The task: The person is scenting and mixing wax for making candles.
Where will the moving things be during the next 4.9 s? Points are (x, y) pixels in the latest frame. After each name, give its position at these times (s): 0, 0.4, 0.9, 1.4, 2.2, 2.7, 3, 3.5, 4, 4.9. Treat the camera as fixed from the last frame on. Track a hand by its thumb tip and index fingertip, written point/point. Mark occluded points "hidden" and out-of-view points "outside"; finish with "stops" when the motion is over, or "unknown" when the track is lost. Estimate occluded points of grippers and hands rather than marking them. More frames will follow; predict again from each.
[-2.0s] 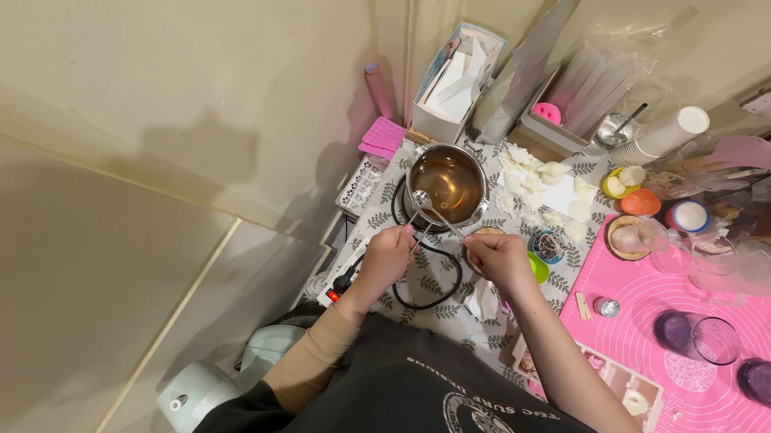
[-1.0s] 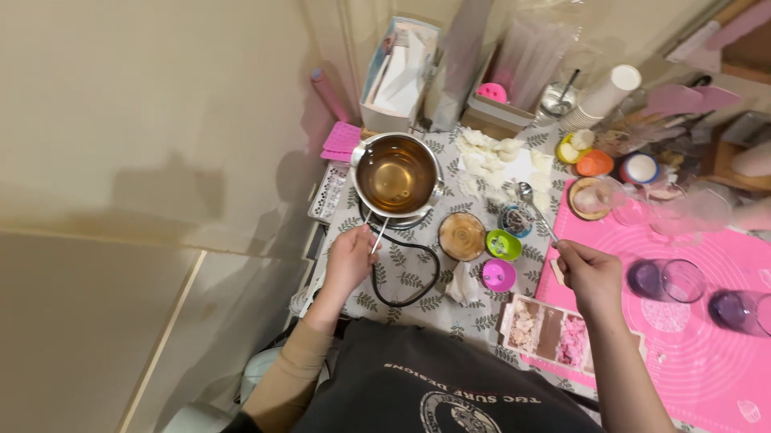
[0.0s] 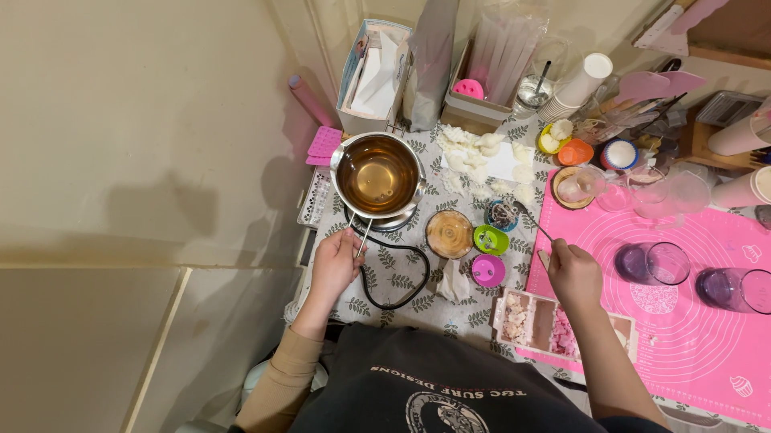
long metal spoon: (537, 225) (537, 222) (443, 186) (419, 192) (412, 196) (401, 210) (399, 216) (397, 216) (394, 213) (400, 216)
right hand: (555, 249)/(557, 249) (556, 244)/(555, 245) (470, 203)/(472, 201) (443, 207)/(446, 210) (437, 208)/(442, 210) (431, 230)/(437, 228) (435, 240)/(431, 232) (425, 232)/(429, 230) (420, 227)/(420, 224) (425, 229)/(426, 228)

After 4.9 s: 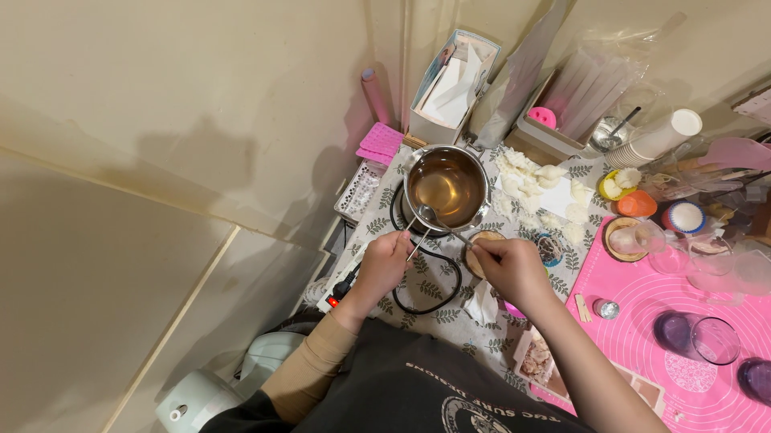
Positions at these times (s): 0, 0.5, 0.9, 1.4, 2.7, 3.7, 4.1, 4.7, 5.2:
long metal spoon: (452, 231) (454, 230) (457, 228) (472, 212) (451, 229) (446, 227) (448, 229) (459, 231) (461, 232)
right hand: (475, 250)/(475, 250) (481, 247)/(481, 244) (484, 242)/(482, 235) (499, 233)/(501, 233) (480, 251)/(485, 254) (473, 248)/(470, 249) (477, 251)/(471, 258) (488, 251)/(482, 254) (490, 251)/(484, 253)

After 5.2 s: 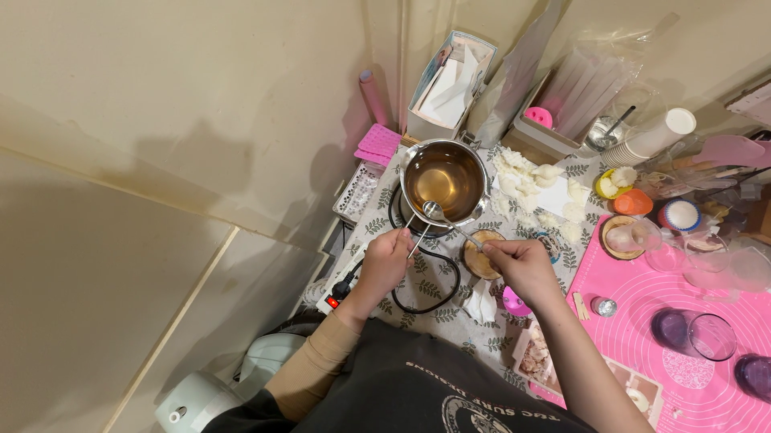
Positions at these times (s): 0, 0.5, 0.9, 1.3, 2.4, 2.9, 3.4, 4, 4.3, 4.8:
long metal spoon: (459, 230) (458, 228) (456, 227) (454, 225) (460, 217) (464, 213) (467, 211) (459, 217) (455, 217) (461, 211)
right hand: (487, 248)/(481, 251) (488, 247)/(485, 245) (487, 245)/(486, 241) (484, 245)/(480, 243) (491, 236)/(484, 246) (492, 232)/(492, 228) (487, 227)/(489, 228) (478, 233)/(478, 231) (476, 232)/(476, 231) (486, 227)/(488, 228)

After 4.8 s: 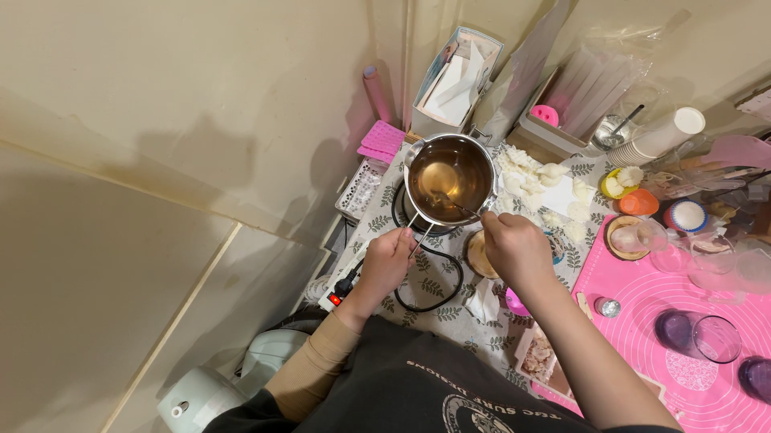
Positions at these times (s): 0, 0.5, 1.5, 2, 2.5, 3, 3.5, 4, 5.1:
long metal spoon: (464, 209) (470, 215) (451, 229) (441, 221) (438, 214) (436, 211) (436, 218) (445, 219) (434, 212)
right hand: (488, 226)/(491, 226) (494, 232)/(494, 228) (470, 247)/(473, 248) (462, 240)/(466, 245) (460, 233)/(459, 242) (457, 230)/(453, 245) (457, 238)/(457, 253) (471, 238)/(467, 239) (462, 236)/(452, 241)

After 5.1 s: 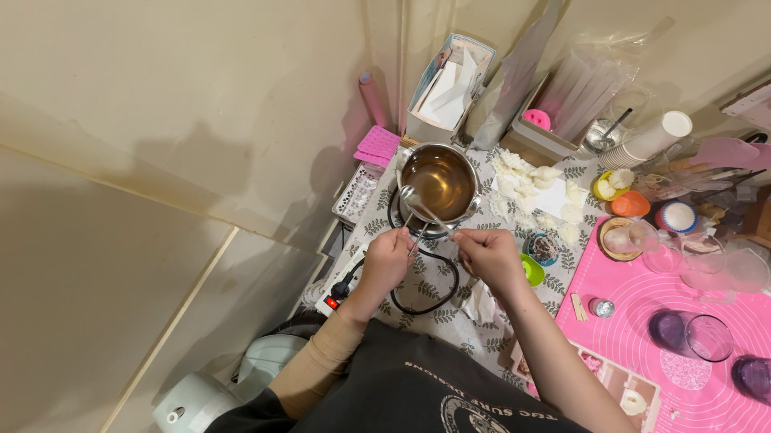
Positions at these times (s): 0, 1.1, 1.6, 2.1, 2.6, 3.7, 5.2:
steel wax melting pot: (438, 185) (447, 183) (449, 182) (445, 182) (448, 183) (523, 257) (508, 261)
long metal spoon: (430, 214) (455, 208) (450, 219) (457, 219) (463, 224) (565, 299) (569, 325)
left hand: (406, 227)/(411, 248) (411, 231)/(417, 250) (411, 230)/(418, 251) (408, 231)/(416, 251) (411, 232)/(418, 253) (479, 306)/(483, 325) (474, 308)/(478, 325)
right hand: (458, 237)/(448, 242) (473, 224)/(477, 227) (468, 230)/(472, 234) (486, 236)/(487, 233) (492, 239)/(491, 236) (620, 318)/(603, 304) (616, 340)/(613, 332)

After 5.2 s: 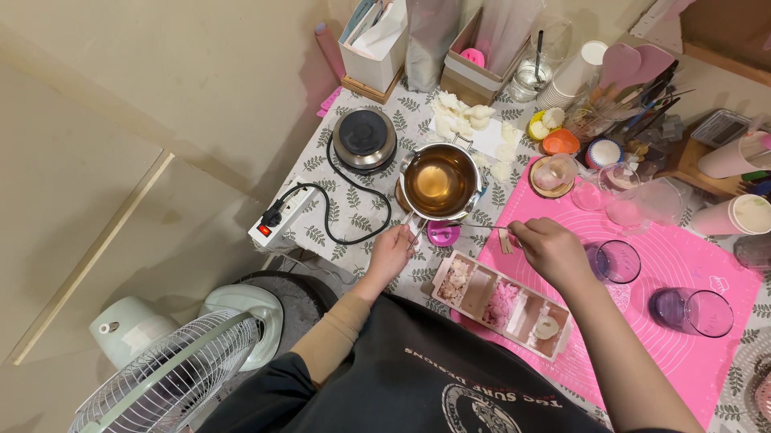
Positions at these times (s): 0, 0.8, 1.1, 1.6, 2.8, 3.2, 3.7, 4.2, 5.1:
steel wax melting pot: (440, 183) (450, 185) (452, 184) (450, 186) (443, 184) (440, 181) (487, 181) (506, 172) (530, 193)
long metal spoon: (477, 226) (474, 202) (473, 204) (472, 211) (481, 220) (499, 210) (543, 221) (566, 220) (540, 200)
left hand: (408, 226)/(413, 242) (414, 229)/(419, 245) (416, 229)/(420, 245) (414, 229)/(418, 246) (411, 225)/(417, 241) (412, 225)/(418, 241) (449, 222)/(454, 241) (466, 211)/(470, 231) (486, 221)/(488, 244)
right hand: (515, 237)/(513, 229) (502, 216)/(496, 209) (497, 218)/(490, 209) (505, 223)/(492, 213) (523, 234)/(512, 220) (530, 221)/(533, 216) (573, 242)/(571, 240) (588, 248)/(592, 243) (566, 206)/(566, 207)

